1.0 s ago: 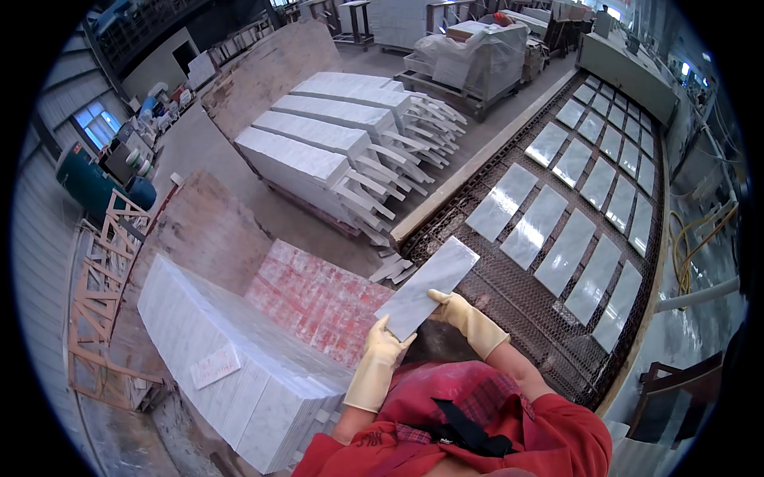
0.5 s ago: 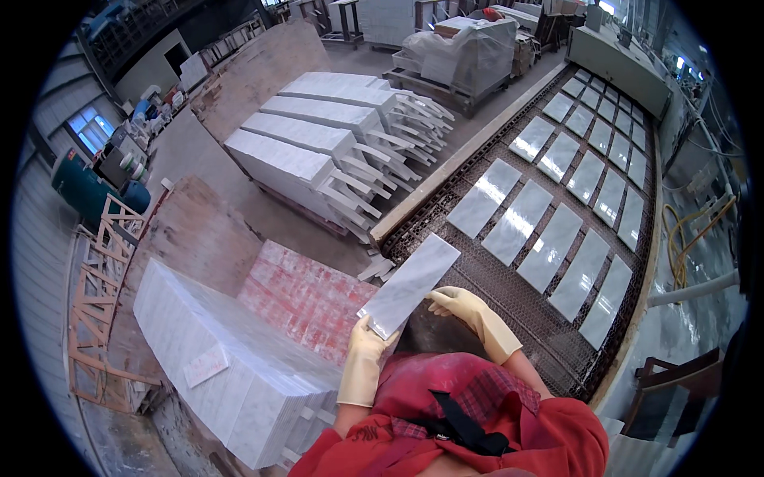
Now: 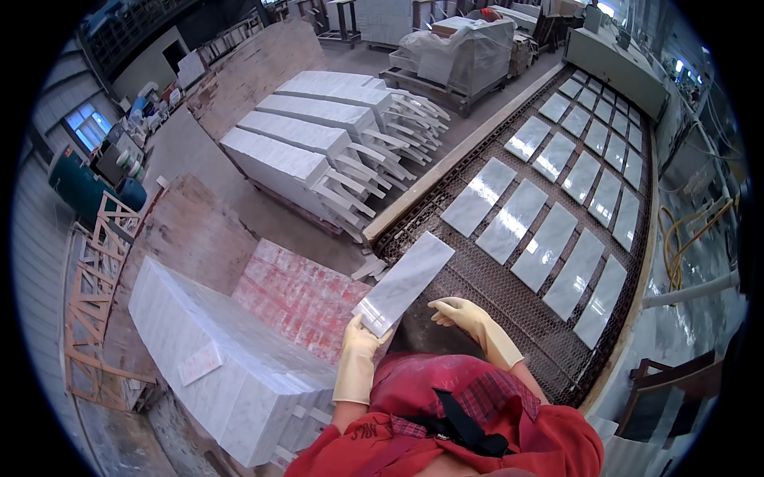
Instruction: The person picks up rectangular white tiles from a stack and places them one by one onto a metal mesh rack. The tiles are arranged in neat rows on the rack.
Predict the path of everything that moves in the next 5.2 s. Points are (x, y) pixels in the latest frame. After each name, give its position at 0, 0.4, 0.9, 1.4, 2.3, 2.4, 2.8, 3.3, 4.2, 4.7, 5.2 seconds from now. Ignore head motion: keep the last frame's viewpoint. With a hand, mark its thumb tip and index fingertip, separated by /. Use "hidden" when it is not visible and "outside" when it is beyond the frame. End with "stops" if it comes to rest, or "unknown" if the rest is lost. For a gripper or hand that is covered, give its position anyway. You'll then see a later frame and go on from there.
right hand: (438, 303)/(431, 305) (453, 312)/(446, 316) (474, 328)/(466, 330) (471, 328)/(464, 331) (467, 331)/(459, 332) (466, 331)/(459, 333) (463, 336)/(456, 337) (465, 341)/(458, 341) (453, 343)/(447, 344) (459, 347)/(452, 347) (456, 355)/(449, 355)

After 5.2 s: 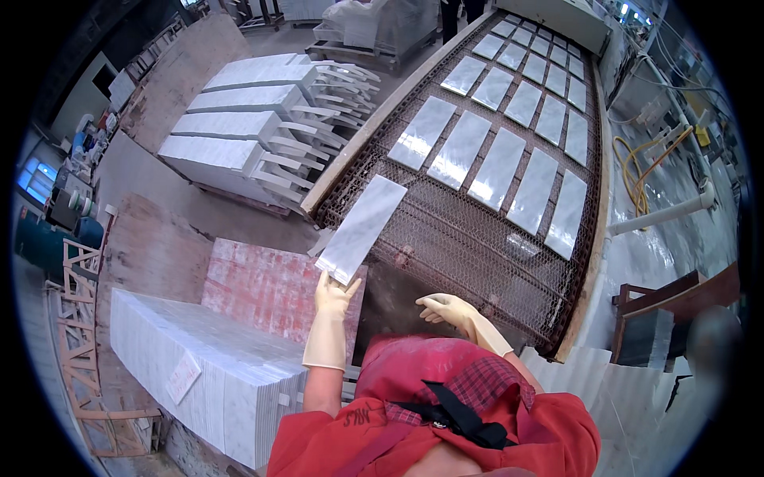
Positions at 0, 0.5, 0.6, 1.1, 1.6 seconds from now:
left hand: (322, 269)/(334, 262) (322, 293)/(335, 288) (334, 311)/(348, 303) (363, 356)/(380, 345) outside/(344, 474)
right hand: (426, 298)/(420, 301) (420, 307)/(414, 312) (421, 309)/(413, 315) (383, 349)/(365, 358) outside

